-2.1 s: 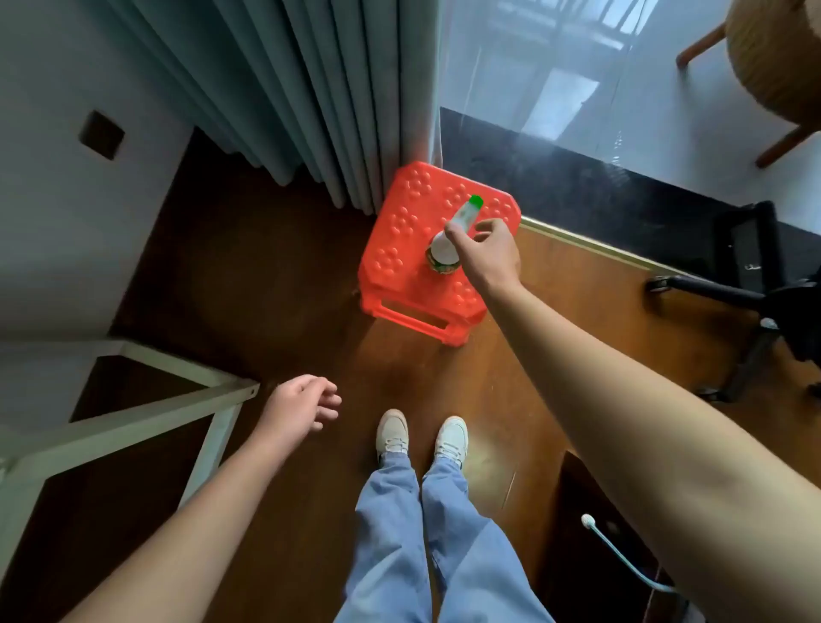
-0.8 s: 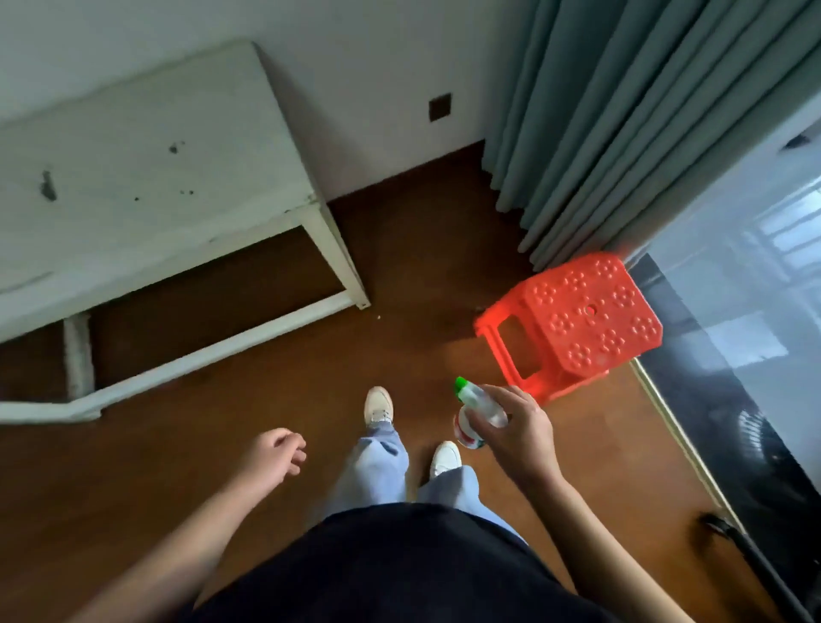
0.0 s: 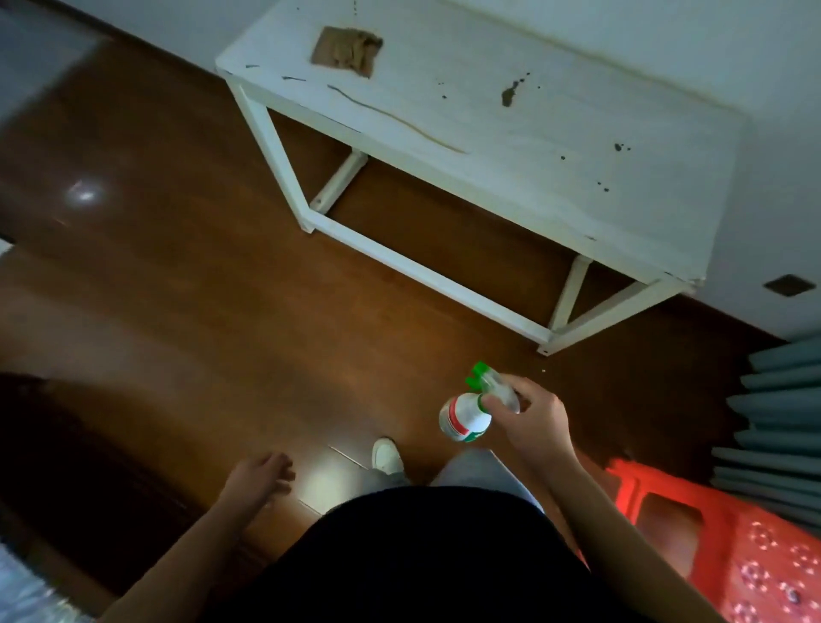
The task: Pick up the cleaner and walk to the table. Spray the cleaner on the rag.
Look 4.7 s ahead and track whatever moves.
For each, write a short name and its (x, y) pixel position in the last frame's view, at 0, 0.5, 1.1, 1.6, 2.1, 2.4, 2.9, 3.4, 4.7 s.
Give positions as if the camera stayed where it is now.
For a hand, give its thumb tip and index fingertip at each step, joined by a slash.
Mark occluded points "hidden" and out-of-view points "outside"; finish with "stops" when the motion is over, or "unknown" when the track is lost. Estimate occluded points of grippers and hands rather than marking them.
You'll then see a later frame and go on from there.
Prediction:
white spray bottle with green nozzle: (472, 410) (399, 278) (270, 165) (305, 100) (306, 20) outside outside outside (314, 24)
left hand: (282, 462)/(289, 476) (248, 340)/(260, 351) (166, 286)/(181, 291) (191, 148)/(195, 165) (237, 59)/(235, 72) (261, 32)/(263, 43) (287, 41)/(297, 39) (288, 62)/(296, 56) (283, 44)/(296, 50)
right hand: (486, 397)/(489, 379) (397, 261)/(406, 252) (266, 151)/(272, 143) (310, 84)/(324, 84) (317, 5)/outside outside outside outside outside/(332, 20)

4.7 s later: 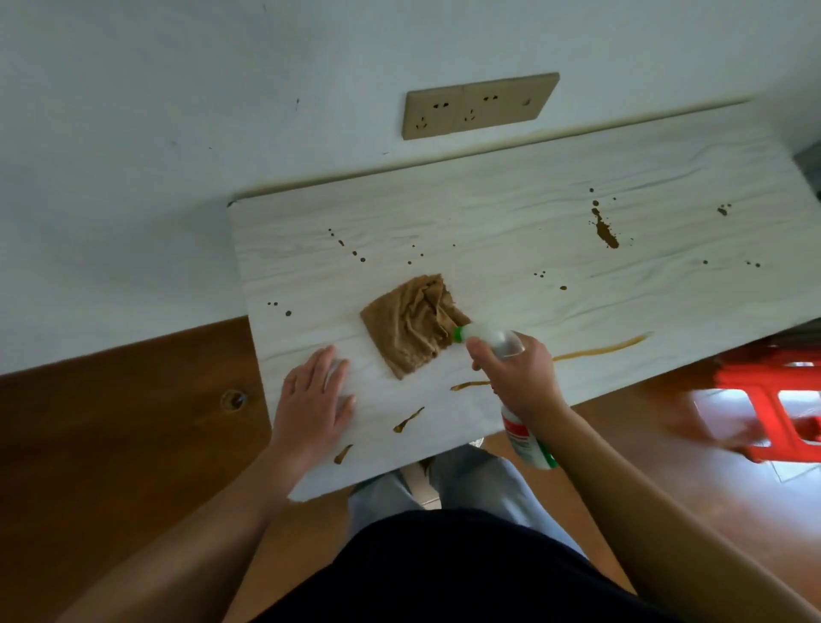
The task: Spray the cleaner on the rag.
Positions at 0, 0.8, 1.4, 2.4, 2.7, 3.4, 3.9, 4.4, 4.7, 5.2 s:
white spray bottle with green nozzle: (516, 409) (497, 409) (497, 415) (507, 405) (491, 387) (481, 371) (507, 399) (490, 411) (491, 406) (501, 404)
right hand: (471, 336)/(478, 357) (454, 330)/(462, 349) (457, 340)/(467, 355) (470, 327)/(476, 354) (443, 308)/(452, 335) (417, 308)/(437, 328) (457, 315)/(470, 353) (443, 336)/(454, 354) (436, 331)/(451, 346) (452, 325)/(465, 352)

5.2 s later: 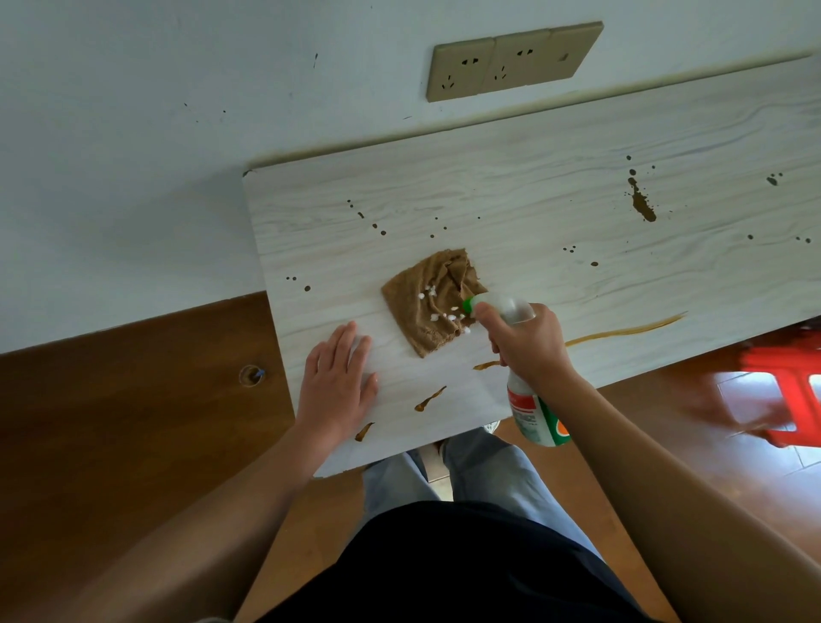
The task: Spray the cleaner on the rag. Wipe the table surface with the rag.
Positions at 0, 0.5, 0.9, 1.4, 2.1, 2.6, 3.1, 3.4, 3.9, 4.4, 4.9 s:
white spray bottle with green nozzle: (529, 385) (523, 338) (520, 349) (555, 255) (537, 138) (530, 136) stops
brown rag: (432, 299) (432, 299) (432, 299) (432, 299) (432, 299) (432, 299) (432, 299) (432, 299) (432, 302) (456, 296) (448, 289)
left hand: (374, 373)/(361, 341) (372, 374)/(360, 343) (374, 375)/(360, 343) (381, 374)/(367, 344) (409, 351)/(381, 335) (416, 361)/(400, 357) (402, 373)/(378, 357) (376, 367)/(356, 343) (378, 378)/(356, 342) stops
right hand: (479, 303)/(491, 331) (480, 251)/(491, 293) (484, 266)/(487, 292) (566, 201)/(569, 207) (559, 93)/(557, 79) (565, 151)/(567, 141) (519, 273)/(519, 268) (467, 270)/(481, 263) (439, 290)/(453, 289) (469, 284)/(467, 273) (451, 294)/(445, 270)

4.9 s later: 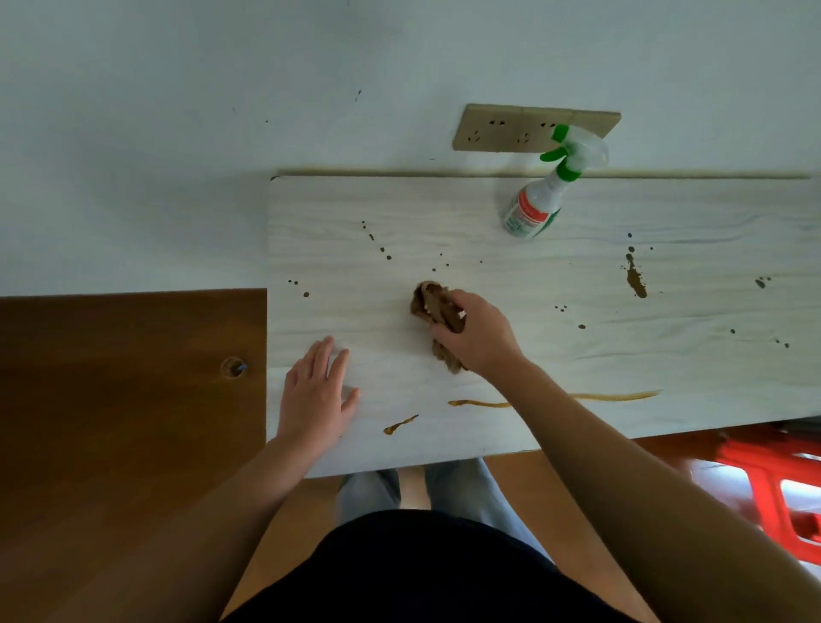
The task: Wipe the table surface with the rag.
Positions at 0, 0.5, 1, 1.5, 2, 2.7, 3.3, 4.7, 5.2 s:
brown rag: (440, 321) (415, 337) (418, 319) (392, 287) (384, 241) (375, 252) (360, 254) (345, 269) (333, 203)
left hand: (358, 389)/(344, 350) (336, 373)/(328, 344) stops
right hand: (441, 326)/(439, 303) (439, 347)/(434, 329) (403, 336)/(410, 300) (378, 304)/(383, 270) (374, 253)/(377, 221) (367, 270)/(363, 234) (355, 276)/(345, 243) (342, 291)/(329, 261) (319, 226)/(319, 191)

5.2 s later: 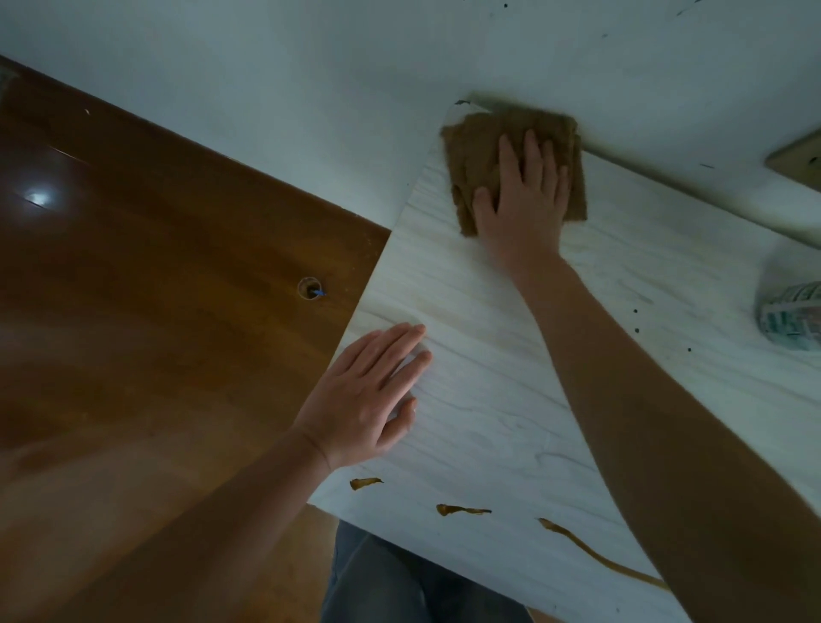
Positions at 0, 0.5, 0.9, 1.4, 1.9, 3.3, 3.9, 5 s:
brown rag: (513, 170) (511, 235) (490, 229) (556, 188) (644, 332) (636, 321) (669, 375) (490, 470)
right hand: (482, 194)/(507, 145) (480, 260)/(505, 209) (462, 259)/(483, 206) (514, 204)/(549, 157) (613, 352)/(652, 308) (588, 332)/(627, 293) (632, 387)/(675, 344) (449, 475)/(492, 438)

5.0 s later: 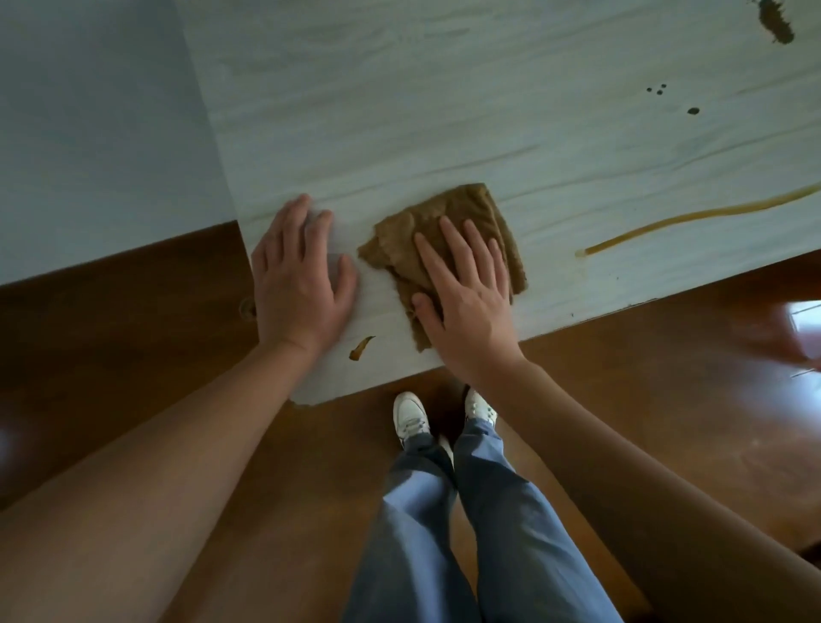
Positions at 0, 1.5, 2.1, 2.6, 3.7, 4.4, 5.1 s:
brown rag: (445, 257) (385, 292) (410, 301) (476, 301) (693, 215) (681, 226) (653, 167)
left hand: (340, 255)/(321, 219) (299, 418)/(286, 379) (280, 410)/(264, 375) (327, 375)/(311, 339) (512, 256)/(480, 220) stops
right hand: (420, 288)/(427, 232) (358, 315)/(368, 257) (382, 327)/(393, 270) (469, 333)/(470, 282) (674, 239)/(697, 187) (672, 263)/(675, 207) (645, 203)/(644, 149)

